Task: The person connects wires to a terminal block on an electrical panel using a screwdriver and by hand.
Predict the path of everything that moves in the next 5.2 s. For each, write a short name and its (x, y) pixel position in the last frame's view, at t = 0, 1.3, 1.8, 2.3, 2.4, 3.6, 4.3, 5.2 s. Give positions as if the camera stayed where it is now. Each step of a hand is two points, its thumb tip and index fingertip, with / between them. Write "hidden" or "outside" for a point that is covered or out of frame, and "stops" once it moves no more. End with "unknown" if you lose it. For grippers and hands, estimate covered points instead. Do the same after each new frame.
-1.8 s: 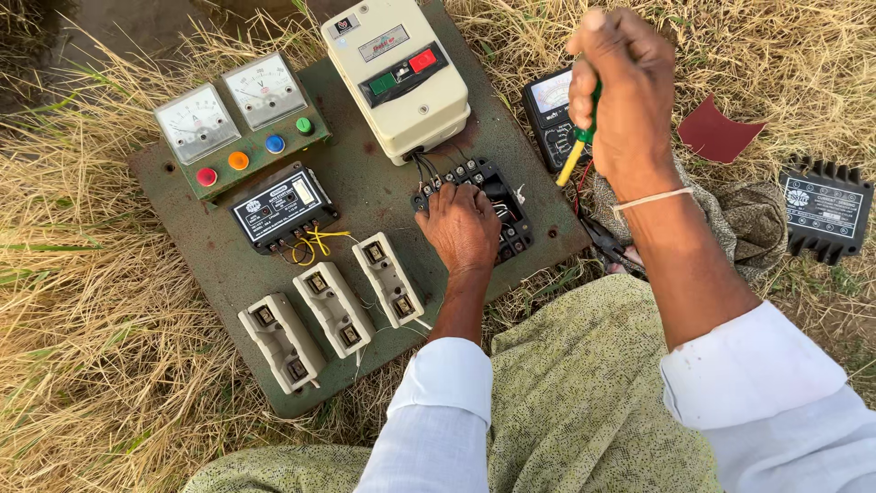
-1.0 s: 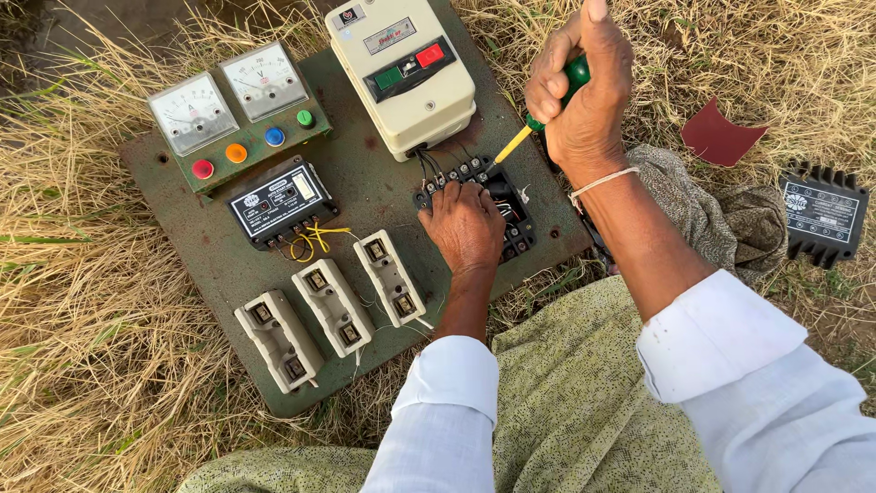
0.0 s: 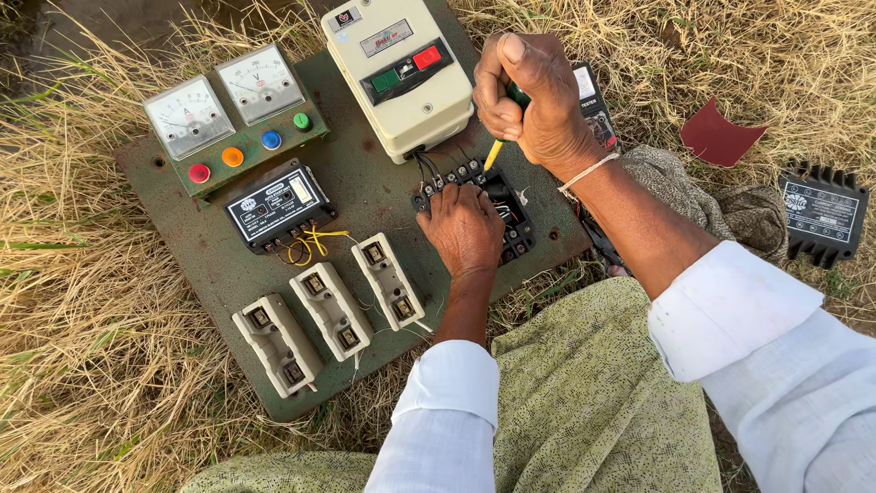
screwdriver with green handle and yellow shaft: (509, 116) (515, 130) (509, 128) (495, 131) (496, 125) (522, 112) (495, 140) (503, 127)
left hand: (482, 196)/(474, 197) (479, 195)/(473, 192) (479, 194)/(473, 193) (478, 193)/(473, 191) (478, 193)/(473, 193) (491, 198)/(480, 170) stops
right hand: (516, 51)/(496, 106) (499, 127)/(502, 96) (489, 131)/(494, 97) (471, 140)/(475, 110) (474, 133)/(478, 103) (546, 37)/(529, 94) (481, 110)/(509, 147) (502, 71)/(504, 123)

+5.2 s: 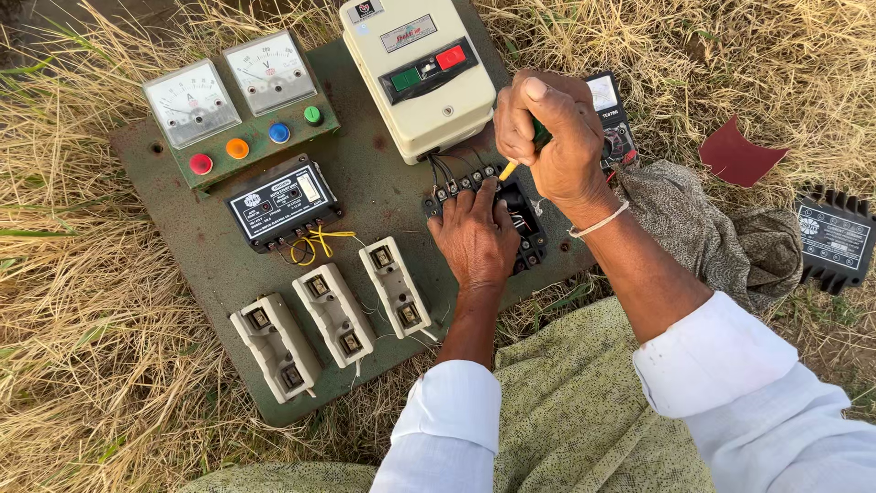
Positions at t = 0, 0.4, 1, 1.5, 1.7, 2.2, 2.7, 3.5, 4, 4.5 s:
screwdriver with green handle and yellow shaft: (532, 142) (540, 144) (544, 149) (543, 145) (533, 150) (529, 155) (528, 157) (539, 153) (523, 156) (522, 156)
right hand: (538, 85)/(532, 138) (542, 91)/(540, 141) (548, 106)/(547, 151) (553, 94)/(548, 140) (531, 103)/(534, 149) (560, 88)/(551, 141) (520, 124)/(535, 162) (546, 100)/(550, 149) (515, 110)/(533, 151) (560, 69)/(551, 122)

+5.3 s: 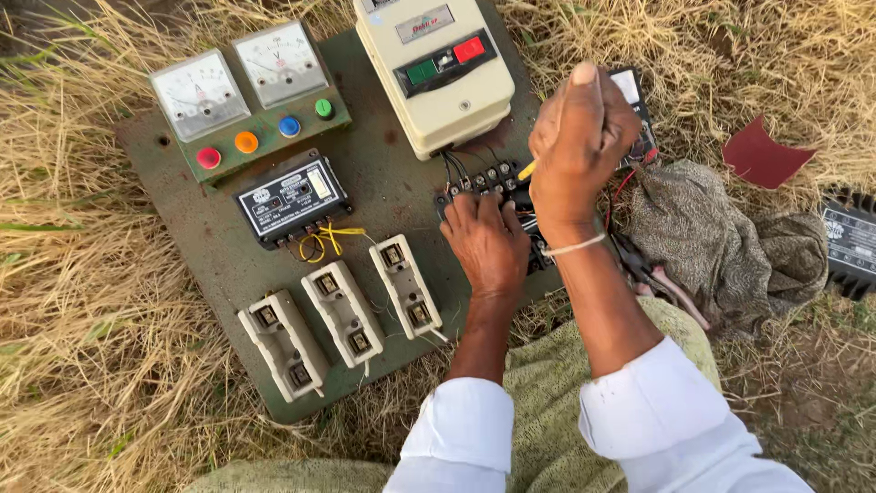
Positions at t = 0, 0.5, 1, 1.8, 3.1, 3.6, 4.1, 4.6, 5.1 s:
screwdriver with green handle and yellow shaft: (535, 163) (586, 171) (576, 226) (573, 227) (569, 226) (570, 226) (606, 244) hidden hidden
left hand: (508, 207)/(499, 201) (507, 203)/(497, 201) (505, 210)/(501, 203) (506, 211)/(499, 204) (505, 220)/(497, 203) (505, 215)/(495, 203) (494, 224)/(492, 200) (484, 231)/(475, 192) (486, 224)/(473, 191)
right hand: (590, 74)/(572, 129) (549, 167)/(557, 164) (514, 213)/(518, 199) (513, 207)/(517, 199) (513, 204)/(516, 193) (509, 203)/(516, 199) (509, 201)/(509, 194) (513, 194)/(514, 192) (509, 193)/(534, 183)

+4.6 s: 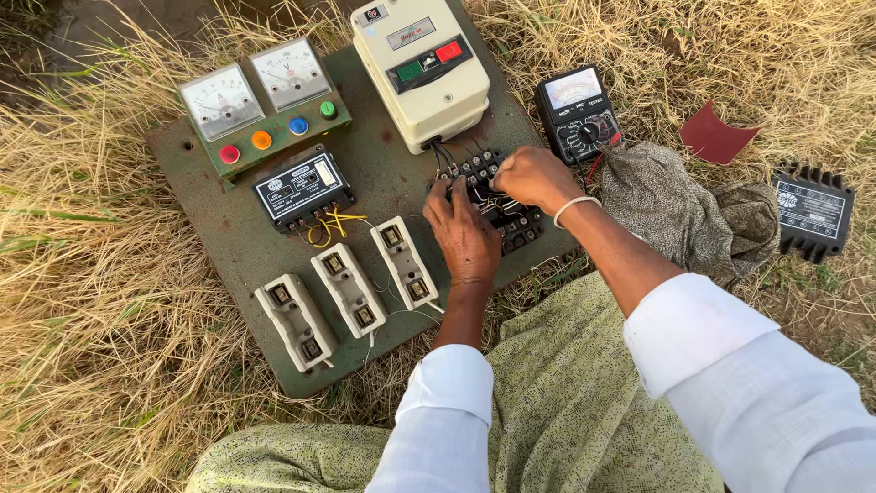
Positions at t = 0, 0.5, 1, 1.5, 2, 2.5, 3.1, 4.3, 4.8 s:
screwdriver with green handle and yellow shaft: hidden hidden hidden hidden hidden hidden (560, 147) (529, 114) (498, 128)
left hand: (471, 215)/(461, 178) (473, 208)/(460, 178) (476, 212)/(458, 179) (475, 209)/(459, 178) (488, 196)/(464, 168) (484, 191)/(456, 163) stops
right hand: (497, 182)/(498, 181) (493, 183)/(515, 174) (494, 181)/(512, 178) (493, 183)/(502, 179) (493, 179)/(493, 180) (498, 181)/(490, 183) (532, 72)/(522, 83) (569, 33)/(530, 77) (501, 141)/(488, 106)

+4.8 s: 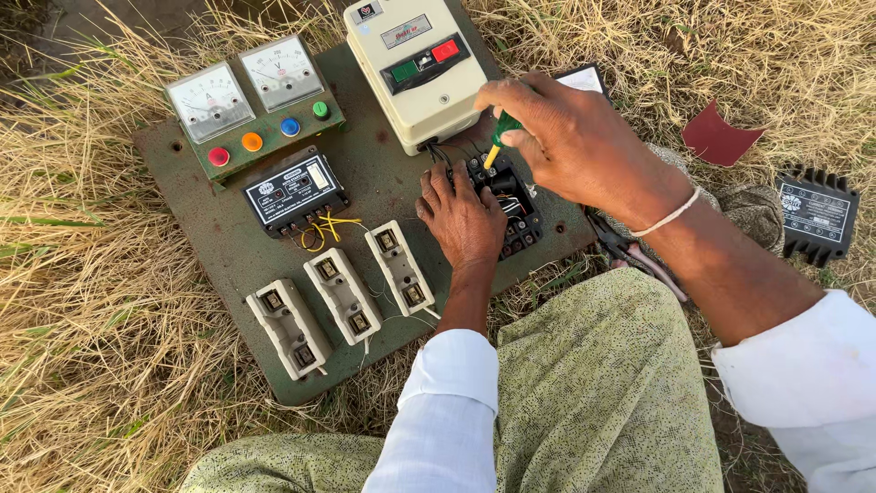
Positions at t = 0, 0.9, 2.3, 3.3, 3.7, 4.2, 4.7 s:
screwdriver with green handle and yellow shaft: (504, 130) (513, 127) (506, 124) (497, 148) (494, 156) stops
left hand: (486, 193)/(456, 164) (484, 193)/(455, 166) (484, 192)/(455, 163) (541, 128)/(537, 119) (486, 171)/(476, 141) (497, 185)/(494, 164) (485, 181)/(491, 177)
right hand: (506, 143)/(493, 108) (499, 123)/(505, 93) (496, 138)/(490, 103) (478, 109)/(474, 96) (484, 139)/(489, 162) (507, 79)/(496, 129) (476, 96)/(507, 127)

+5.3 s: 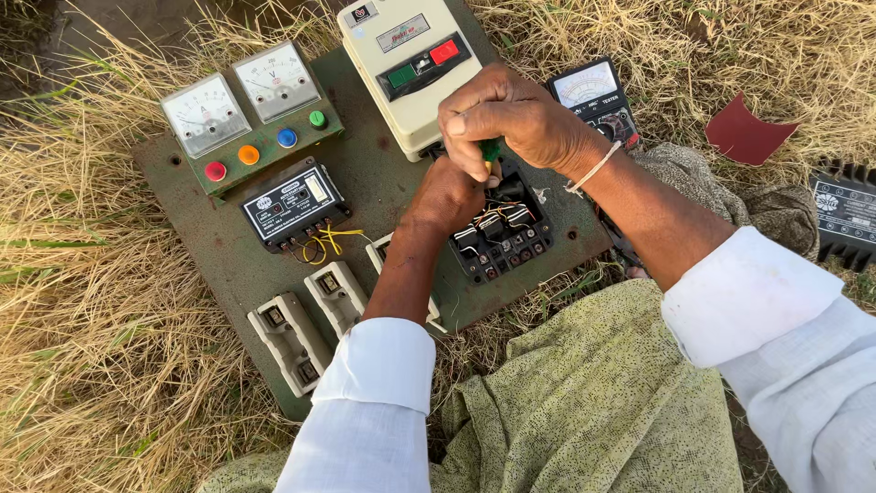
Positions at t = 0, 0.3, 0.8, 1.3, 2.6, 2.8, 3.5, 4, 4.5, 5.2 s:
screwdriver with green handle and yellow shaft: (490, 152) (495, 161) (491, 158) (487, 155) (564, 121) (580, 114) (566, 228) (570, 229) (567, 225) (570, 221)
left hand: (490, 182)/(491, 172) (487, 186)/(491, 179) (503, 181)/(491, 188) (488, 182)/(486, 186) (486, 179)/(497, 157) (430, 183)/(435, 169) (447, 177)/(443, 170) (442, 175)/(445, 174) (440, 166)/(443, 171) (446, 169)/(445, 171)
right hand: (461, 119)/(495, 156) (494, 65)/(502, 125) (461, 111)/(498, 148) (446, 105)/(473, 139) (514, 72)/(512, 125) (605, 13)/(595, 74) (520, 216)/(527, 208) (520, 214)/(528, 208) (517, 210)/(526, 205) (520, 206)/(528, 202)

